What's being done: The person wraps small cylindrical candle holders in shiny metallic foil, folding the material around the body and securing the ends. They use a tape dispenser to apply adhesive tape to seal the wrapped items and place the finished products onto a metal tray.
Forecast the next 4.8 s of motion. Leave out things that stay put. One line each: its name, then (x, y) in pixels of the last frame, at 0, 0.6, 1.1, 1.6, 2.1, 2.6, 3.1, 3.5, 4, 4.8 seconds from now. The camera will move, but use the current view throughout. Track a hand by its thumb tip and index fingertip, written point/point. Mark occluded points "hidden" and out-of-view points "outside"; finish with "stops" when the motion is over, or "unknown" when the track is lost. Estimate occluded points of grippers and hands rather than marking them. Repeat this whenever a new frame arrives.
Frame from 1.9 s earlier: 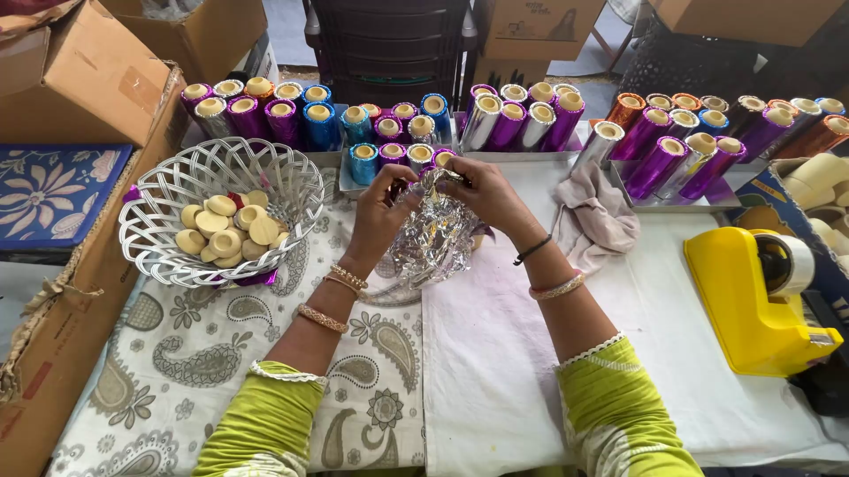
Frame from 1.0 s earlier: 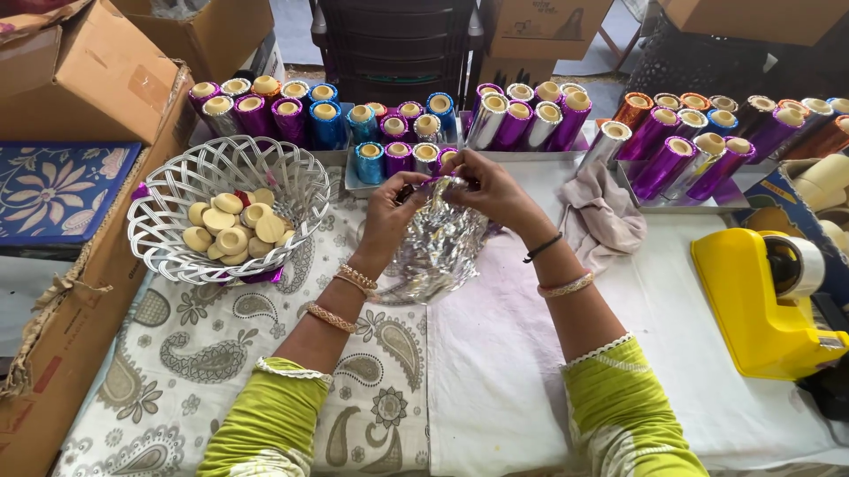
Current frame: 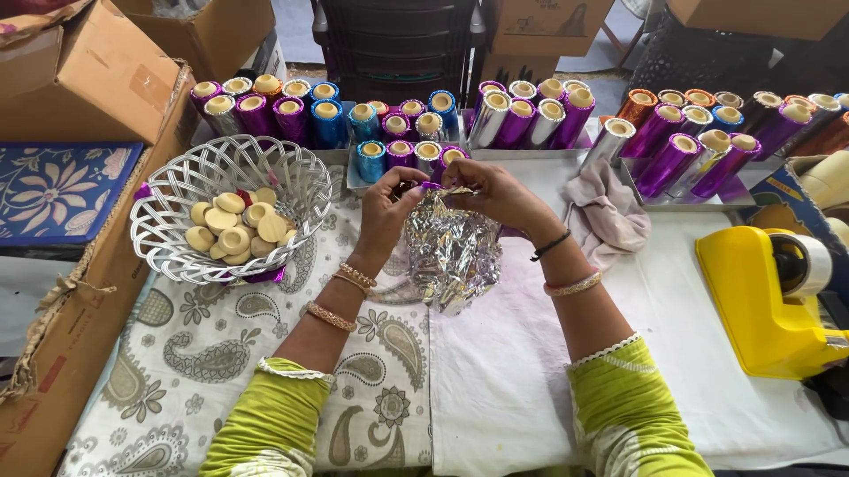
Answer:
purple and silver foil sheet: (451, 245) (440, 237) (441, 240) (435, 238) (447, 237) (452, 217) (452, 212) (450, 220) (449, 225) (443, 219)
left hand: (421, 187)/(424, 181) (411, 180)/(415, 182) (418, 178)/(423, 182) (419, 177)/(422, 181) (430, 191)/(429, 183) (399, 173)/(408, 178) (432, 188)/(431, 178) (434, 188)/(434, 178) (434, 187)/(433, 178) (394, 164)/(394, 167)
right hand: (445, 204)/(445, 188) (439, 193)/(448, 184) (447, 179)/(450, 179) (444, 183)/(451, 177) (442, 197)/(442, 174) (455, 182)/(464, 181) (450, 180)/(458, 158) (445, 189)/(452, 167) (437, 195)/(449, 170) (459, 186)/(459, 163)

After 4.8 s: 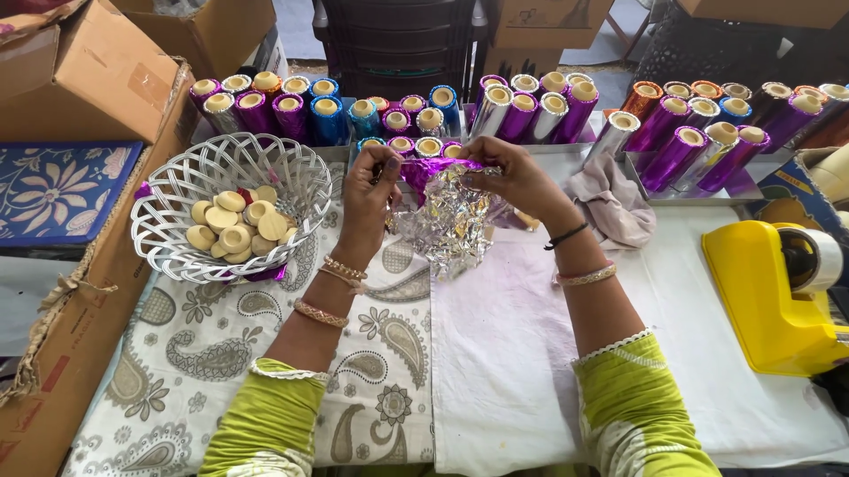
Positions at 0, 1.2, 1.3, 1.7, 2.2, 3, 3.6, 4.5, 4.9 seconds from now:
purple and silver foil sheet: (447, 216) (474, 230) (477, 238) (472, 240) (463, 243) (467, 210) (474, 232) (457, 222) (458, 222)
left hand: (398, 161)/(397, 164) (438, 204)/(432, 198) (439, 205)/(434, 195) (444, 201)/(443, 194) (441, 200)/(431, 195) (417, 179)/(408, 192) (411, 173)/(398, 169) (431, 192)/(422, 186) (432, 193)/(430, 191)
right hand: (464, 183)/(464, 159) (465, 183)/(454, 152) (452, 191)/(440, 172) (466, 170)/(465, 160) (458, 175)/(455, 163) (491, 155)/(474, 142) (479, 169)/(474, 138) (464, 198)/(470, 184) (456, 182)/(450, 159)

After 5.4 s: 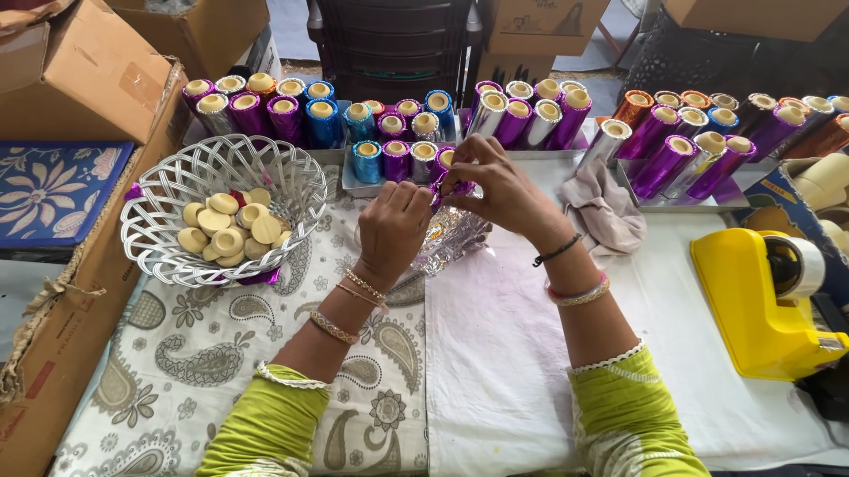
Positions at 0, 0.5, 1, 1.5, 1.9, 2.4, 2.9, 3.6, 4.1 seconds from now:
purple and silver foil sheet: (450, 231) (448, 233) (459, 239) (454, 244) (456, 247) (466, 238) (485, 242) (453, 211) (462, 206)
left hand: (427, 195)/(426, 196) (427, 198)/(427, 194) (440, 203)/(435, 194) (434, 195)/(430, 185) (439, 195)/(424, 196) (450, 205)/(439, 214) (446, 200)/(438, 202) (412, 176)/(400, 178) (412, 179)/(404, 175)
right hand: (444, 205)/(446, 187) (446, 199)/(450, 182) (460, 190)/(460, 182) (438, 200)/(440, 184) (441, 172)/(450, 168) (462, 161)/(470, 163) (513, 128)/(516, 131) (471, 168)/(483, 149) (500, 152)/(506, 157)

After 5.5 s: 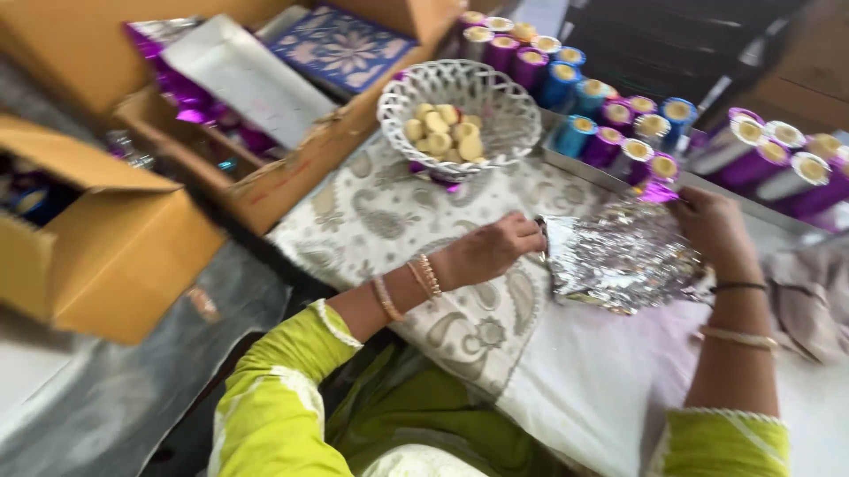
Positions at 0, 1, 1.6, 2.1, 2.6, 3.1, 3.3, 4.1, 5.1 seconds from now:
purple and silver foil sheet: (624, 254) (616, 258) (621, 272) (616, 295) (629, 277) (617, 276) (623, 280) (615, 298) (614, 280)
left hand: (517, 248)/(534, 251) (224, 195)/(217, 183) (221, 180)/(217, 177) (646, 242)/(652, 188) (596, 208)/(603, 201) (584, 210)/(592, 205) (605, 200)/(621, 195) (626, 340)/(659, 306) (626, 322)/(650, 273)
right hand: (667, 201)/(670, 194) (659, 206)/(661, 208) (679, 219)/(679, 219) (678, 235)/(670, 229) (692, 263)/(700, 258) (690, 272)/(697, 255) (688, 270)/(700, 253) (712, 266)/(726, 255) (693, 279)/(728, 274)

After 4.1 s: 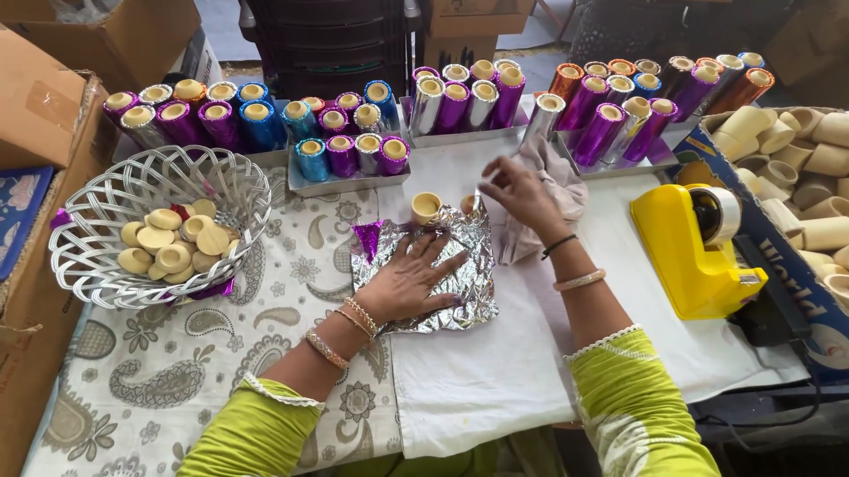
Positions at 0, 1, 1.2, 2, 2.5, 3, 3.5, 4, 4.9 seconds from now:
purple and silver foil sheet: (431, 272) (423, 254) (429, 255) (424, 256) (433, 258) (427, 252) (428, 247) (425, 249) (420, 249)
left hand: (460, 301)/(465, 253) (453, 283)/(444, 228) (452, 282)/(443, 227) (379, 232)/(350, 180) (365, 232)/(359, 212) (363, 223)/(358, 207) (366, 229)/(358, 210) (356, 237)/(367, 219) (367, 245)/(365, 240)
right hand: (478, 194)/(481, 179) (471, 215)/(490, 195) (479, 268)/(487, 236) (463, 217)/(479, 200) (474, 219)/(481, 186) (479, 209)/(476, 206) (470, 217)/(476, 207) (481, 224)/(469, 222) (447, 242)/(438, 229)

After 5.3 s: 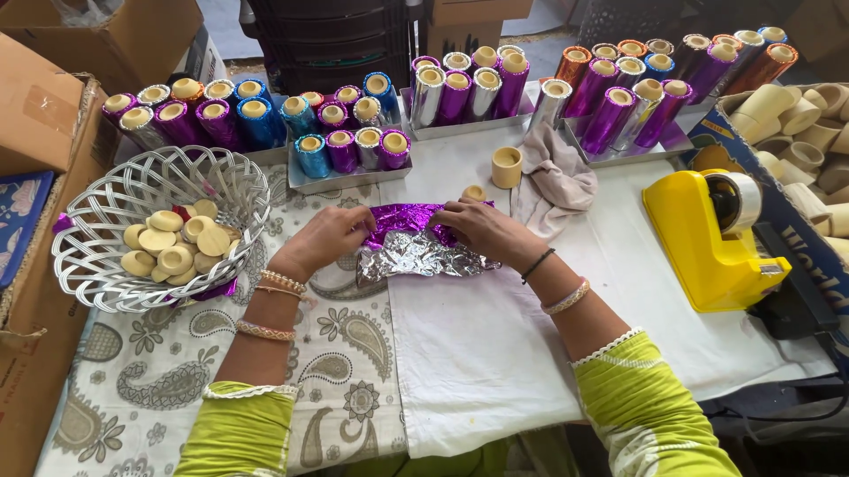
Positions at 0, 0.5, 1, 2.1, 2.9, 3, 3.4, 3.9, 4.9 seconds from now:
purple and silver foil sheet: (422, 241) (419, 242) (431, 247) (423, 243) (440, 235) (439, 242) (438, 248) stops
bare wooden cylindrical candle holder: (507, 167) (507, 167) (507, 167) (501, 175) (481, 161) (446, 185) (425, 220) (420, 229) (435, 235)
left hand: (371, 235)/(371, 229) (374, 263)/(373, 224) (431, 258)/(432, 212) (400, 266)/(403, 230) (419, 261)/(415, 220) (424, 262)/(417, 219) (428, 266)/(407, 205) (426, 266)/(409, 199) (406, 310)/(407, 278)
right hand: (447, 235)/(429, 219) (440, 244)/(422, 225) (442, 245)/(424, 225) (483, 183)/(487, 169) (468, 175)/(488, 145) (443, 199)/(460, 161) (428, 241)/(425, 203) (431, 248)/(426, 214) (437, 239)/(437, 227)

